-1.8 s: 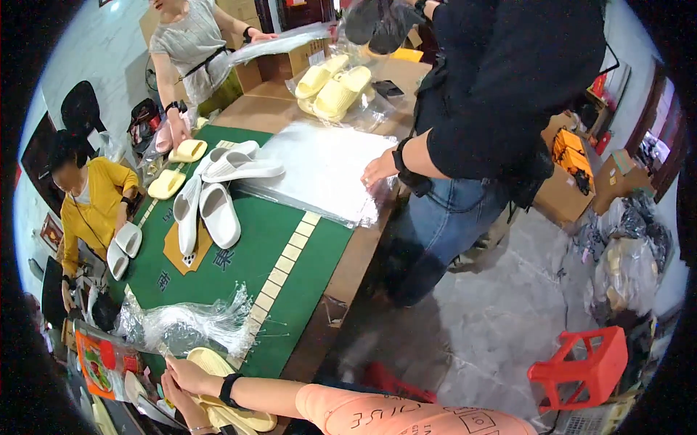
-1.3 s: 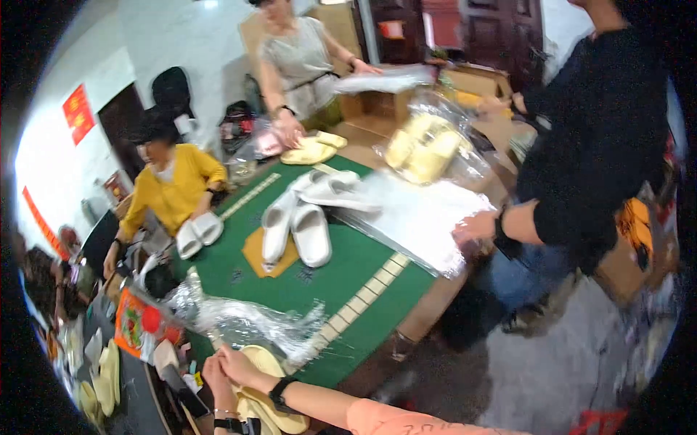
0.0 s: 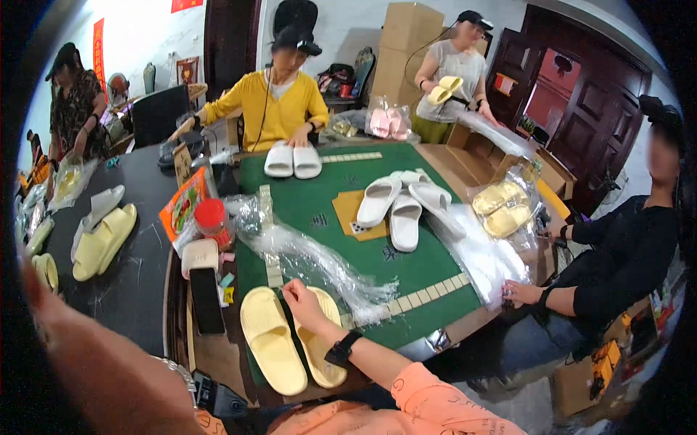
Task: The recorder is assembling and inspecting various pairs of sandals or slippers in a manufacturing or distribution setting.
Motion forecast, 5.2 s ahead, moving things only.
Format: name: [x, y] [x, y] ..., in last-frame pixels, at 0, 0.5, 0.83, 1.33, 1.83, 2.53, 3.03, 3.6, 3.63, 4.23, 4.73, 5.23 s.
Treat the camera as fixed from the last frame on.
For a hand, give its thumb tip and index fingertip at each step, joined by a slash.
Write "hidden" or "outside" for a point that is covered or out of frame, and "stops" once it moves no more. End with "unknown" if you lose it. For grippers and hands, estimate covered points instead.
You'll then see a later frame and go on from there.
pair of yellow slippers: [294, 339] [294, 339] [293, 340] [300, 338] [350, 279] [454, 271] [444, 264] stops
yellow slipper: [93, 252] [93, 252] [93, 252] [93, 252] [85, 255] [108, 243] [77, 207] [356, 293] [359, 296] [291, 323] [285, 330] [285, 321]
yellow slipper: [117, 229] [117, 229] [117, 229] [117, 229] [109, 228] [132, 221] [110, 154] [408, 273] [411, 274] [348, 305] [329, 316] [329, 316]
left hand: [117, 314]/[75, 258] [109, 305]/[47, 255] [163, 322]/[85, 290] [219, 271]/[220, 265] [88, 243]/[87, 241] [89, 248]/[89, 246] [78, 222]/[83, 216] [318, 299]/[329, 306] [323, 302]/[332, 307] [277, 327]/[269, 284] [277, 326]/[266, 296] [317, 347]/[311, 319]
right hand: [285, 291]/[287, 289] [285, 298]/[287, 296] [298, 297]/[298, 286] [300, 352]/[295, 330] [349, 285]/[357, 271] [439, 273]/[447, 265] [366, 278]/[369, 247] [362, 325]/[369, 288] [364, 329]/[370, 292] [367, 308]/[366, 296] [369, 314]/[368, 311] [409, 333]/[416, 330]

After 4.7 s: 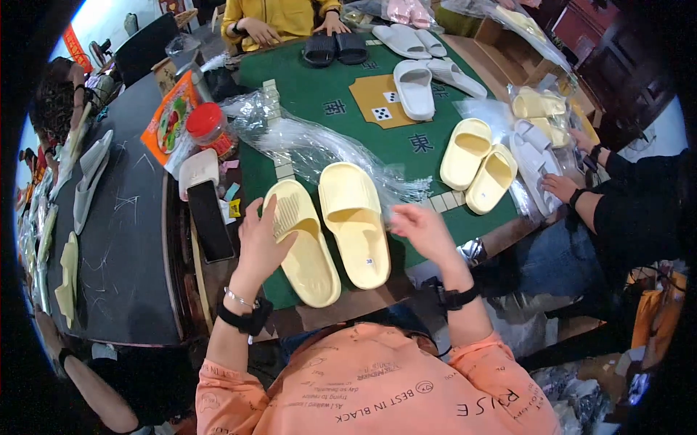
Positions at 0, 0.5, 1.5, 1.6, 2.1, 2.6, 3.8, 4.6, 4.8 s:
yellow slipper: [354, 223] [354, 223] [354, 223] [354, 223] [354, 223] [354, 223] [354, 223] [350, 213] [361, 210]
thin clear plastic tie: hidden [435, 226] [552, 261] [545, 286] [369, 264] [309, 216] [294, 180] [333, 171] [329, 166]
left hand: [292, 237]/[278, 202] [340, 259]/[332, 225] [361, 308]/[370, 302] [366, 306]/[372, 291] [360, 270]/[358, 267] [280, 172]/[284, 170] [288, 176]/[290, 181] [331, 167]/[327, 174] [353, 171]/[352, 173]
right hand: [400, 216]/[398, 212] [442, 241]/[450, 237] [619, 325]/[612, 317] [614, 330]/[610, 326] [380, 270]/[380, 256] [340, 261]/[335, 277] [422, 263]/[424, 265] [359, 234]/[352, 218] [365, 230]/[358, 215]

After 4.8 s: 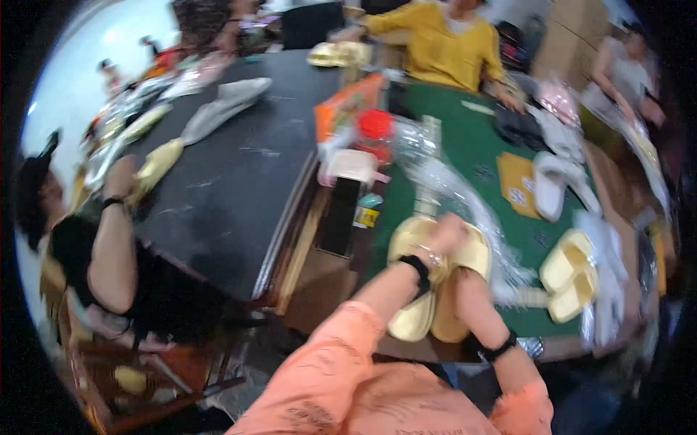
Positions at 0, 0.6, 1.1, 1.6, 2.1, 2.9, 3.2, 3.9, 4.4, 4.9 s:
yellow slipper: [463, 272] [450, 287] stops
thin clear plastic tie: [451, 222] [448, 210] [433, 208] [433, 214] [437, 208] [433, 213] [432, 214] stops
left hand: [466, 235]/[463, 236] [445, 209]/[446, 210] [425, 196]/[433, 201] [428, 213]/[431, 222] [429, 208]/[434, 210] [426, 207]/[431, 209] [425, 207]/[431, 211] [421, 211]/[426, 213] [426, 210]/[429, 216] [425, 214]/[429, 218]
right hand: [455, 290]/[457, 275] [449, 218]/[444, 216] [434, 218]/[433, 213] [435, 218]/[435, 216] [441, 212]/[440, 211] [438, 219]/[437, 223] [437, 221]/[436, 224] [433, 216]/[433, 217] stops

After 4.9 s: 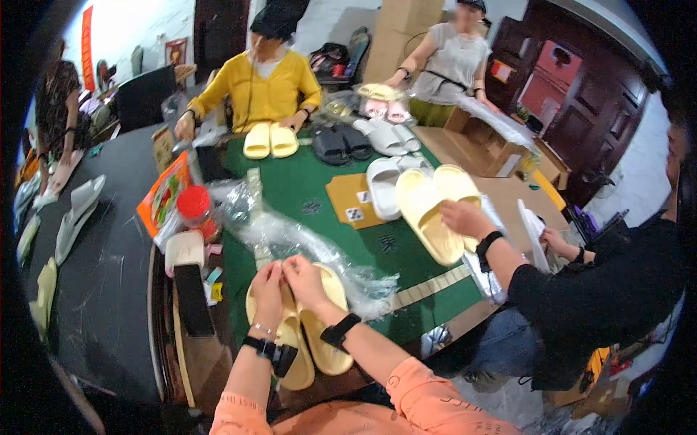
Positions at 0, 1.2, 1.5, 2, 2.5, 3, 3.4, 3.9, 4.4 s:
yellow slipper: [283, 332] [375, 240] [435, 236] [425, 243] stops
yellow slipper: [327, 321] [414, 240] [468, 248] [453, 258] stops
light grey slipper: [69, 233] [69, 233] [69, 233] [69, 233] [69, 233] [70, 233] [67, 233] [55, 209] [232, 261]
light grey slipper: [87, 197] [87, 197] [87, 197] [87, 197] [87, 197] [91, 195] [93, 199] [51, 156] [338, 314]
left hand: [278, 263]/[284, 265] [170, 229]/[170, 218] [126, 234]/[129, 229] [89, 240]/[85, 236] [80, 235]/[78, 227] [83, 236]/[79, 233] [85, 243]/[83, 241] [69, 216]/[69, 200] [238, 310]/[240, 303]
right hand: [287, 262]/[288, 264] [412, 248]/[411, 226] [449, 240]/[453, 227] [403, 322]/[410, 311] [399, 338]/[404, 330] [400, 338]/[404, 331] [394, 338]/[398, 330] [395, 334]/[399, 326] [400, 289]/[376, 277]

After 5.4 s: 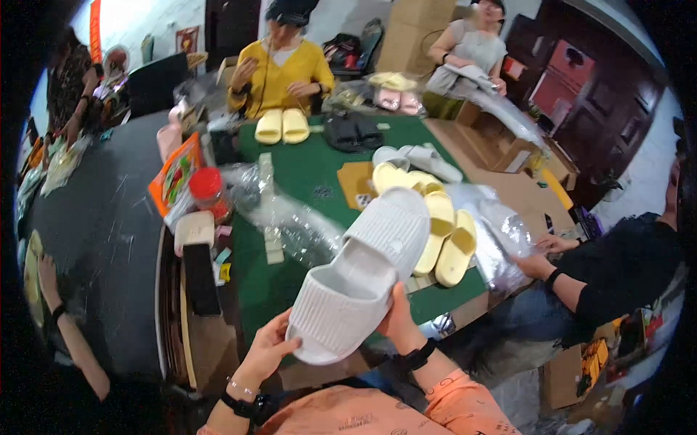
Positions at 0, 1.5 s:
light grey slipper: [340, 308] [290, 298]
light grey slipper: [387, 237] [339, 286]
left hand: [302, 344]/[297, 310] [316, 305]/[302, 285]
right hand: [399, 280]/[368, 274] [360, 289]/[368, 269]

